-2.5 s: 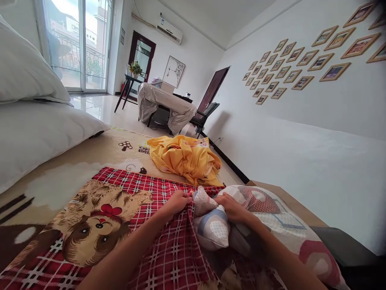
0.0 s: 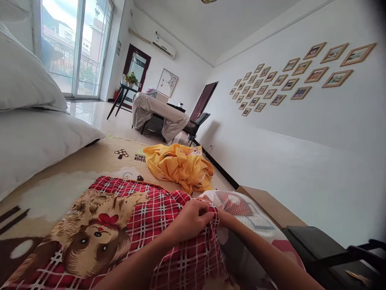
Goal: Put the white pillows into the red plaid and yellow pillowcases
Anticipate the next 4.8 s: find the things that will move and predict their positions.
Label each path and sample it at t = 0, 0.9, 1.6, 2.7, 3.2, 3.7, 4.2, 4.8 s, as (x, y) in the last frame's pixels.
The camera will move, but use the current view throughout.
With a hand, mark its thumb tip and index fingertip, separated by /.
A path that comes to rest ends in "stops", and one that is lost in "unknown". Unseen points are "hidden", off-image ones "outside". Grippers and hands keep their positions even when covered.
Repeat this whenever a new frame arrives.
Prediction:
white pillow with geometric pattern: hidden (248, 240) (247, 237) (268, 235) (270, 236) (270, 237) (277, 239) (262, 232)
red plaid pillowcase with dog print: (136, 234) (139, 235) (137, 234) (127, 235) stops
left hand: (213, 214)/(204, 220) (204, 216)/(196, 220) (194, 221)/(192, 227) (186, 208)/(186, 211) (188, 214)/(186, 214) (178, 195)/(177, 198) (196, 198)/(195, 205) (206, 207)/(206, 216)

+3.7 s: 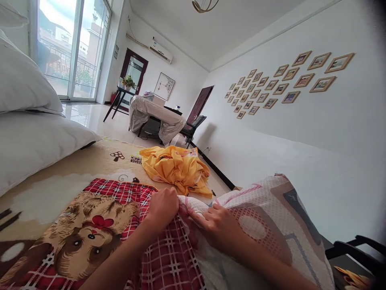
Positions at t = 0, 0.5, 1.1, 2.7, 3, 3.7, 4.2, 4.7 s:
white pillow with geometric pattern: (259, 234) (266, 235) (253, 229) (250, 237) (246, 235) (250, 246) (254, 256) (229, 249)
red plaid pillowcase with dog print: (124, 237) (123, 236) (124, 234) (156, 230) (153, 237) (151, 243) (149, 249) (135, 238)
left hand: (173, 195)/(172, 199) (190, 198)/(190, 204) (200, 206)/(199, 216) (247, 266)/(245, 258) (213, 237)/(211, 235) (199, 212)/(194, 216) (208, 194)/(210, 193) (207, 202)/(210, 192)
right hand: (200, 221)/(188, 210) (197, 228)/(194, 229) (196, 211)/(196, 217) (217, 246)/(210, 249) (240, 253)/(224, 236) unknown

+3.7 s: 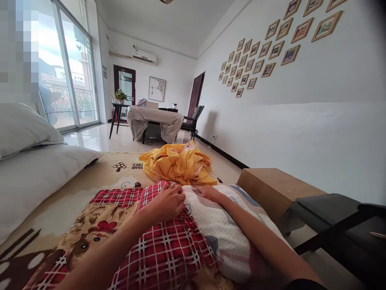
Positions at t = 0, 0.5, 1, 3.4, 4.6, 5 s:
white pillow with geometric pattern: (234, 225) (238, 234) (214, 231) (146, 255) (156, 253) (131, 230)
red plaid pillowcase with dog print: (139, 238) (132, 242) (115, 234) (117, 193) (128, 200) (125, 168)
left hand: (184, 202)/(182, 206) (187, 183)/(191, 182) (185, 191)/(190, 181) (139, 178)/(141, 182) (84, 242)/(98, 231) (81, 185)/(91, 187)

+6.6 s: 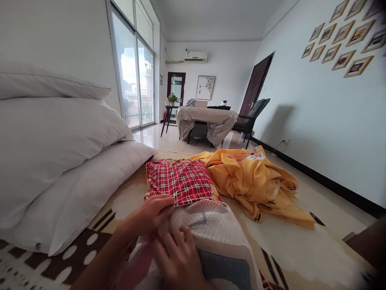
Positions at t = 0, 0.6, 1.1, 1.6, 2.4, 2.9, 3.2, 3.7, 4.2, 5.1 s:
white pillow with geometric pattern: (196, 238) (183, 243) (170, 240) (169, 242) (180, 240) (187, 238) (188, 233) (193, 232) (190, 232) (177, 234)
red plaid pillowcase with dog print: (180, 182) (179, 187) (176, 180) (169, 179) (174, 186) (181, 184) (183, 179) (188, 184) (182, 184) (174, 178)
left hand: (174, 206)/(170, 216) (167, 225)/(165, 230) (157, 208)/(155, 209) (171, 198)/(174, 205) (187, 220)/(188, 227) (148, 199)/(155, 197) (147, 194)/(150, 197) (166, 206)/(166, 215) (154, 208)/(158, 209) (164, 200)/(172, 196)
right hand: (161, 251)/(157, 246) (211, 245)/(211, 229) (192, 267)/(193, 215) (176, 248)/(171, 228) (193, 239)/(190, 221) (144, 262)/(142, 246) (183, 232)/(173, 225) (177, 235)/(169, 227) (176, 241)/(169, 223) (190, 265)/(186, 211)

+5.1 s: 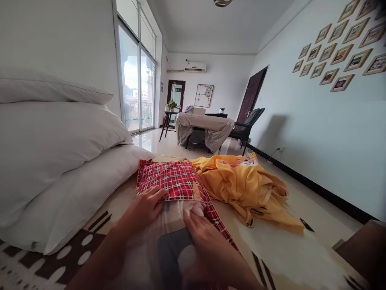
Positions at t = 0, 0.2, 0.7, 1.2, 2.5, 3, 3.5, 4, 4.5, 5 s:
white pillow with geometric pattern: (170, 234) (168, 235) (168, 236) hidden (194, 224) (193, 223) (186, 231) (170, 223) (161, 227) (157, 235)
red plaid pillowcase with dog print: (170, 180) (169, 183) (167, 189) (169, 190) (176, 185) (175, 188) (170, 191) (164, 181) (160, 180) (159, 190)
left hand: (160, 201)/(167, 198) (164, 200)/(172, 199) (179, 212)/(176, 224) (172, 227)/(183, 227) (178, 214)/(174, 226) (172, 221)/(175, 225) (157, 229)/(159, 234) (164, 203)/(162, 208) (161, 197)/(157, 204) (179, 229)/(179, 240)
right hand: (182, 264)/(180, 212) (174, 250)/(170, 217) (163, 236)/(165, 217) unknown

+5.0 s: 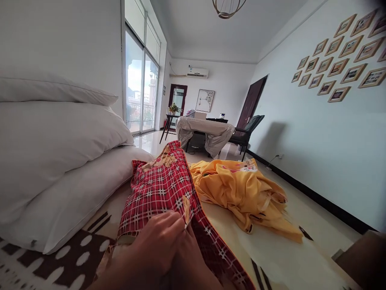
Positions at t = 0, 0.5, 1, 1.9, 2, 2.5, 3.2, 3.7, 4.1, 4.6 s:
white pillow with geometric pattern: (157, 238) (166, 235) (181, 230) (180, 230) (180, 230) (182, 211) (178, 195) (179, 199) (183, 207) (179, 195)
red plaid pillowcase with dog print: (162, 192) (166, 192) (172, 192) (175, 198) (173, 197) (171, 185) (167, 175) (168, 174) (172, 180) (167, 171)
left hand: (181, 231)/(180, 242) (180, 223)/(181, 230) (154, 218)/(155, 226) (167, 239)/(167, 239) (172, 248)/(169, 235) (154, 207)/(165, 203) (142, 190)/(140, 192) (148, 190)/(148, 188) (158, 199)/(151, 199) (150, 187)/(147, 186)
right hand: (159, 244)/(157, 228) (188, 228)/(183, 224) (161, 264)/(152, 246) unknown

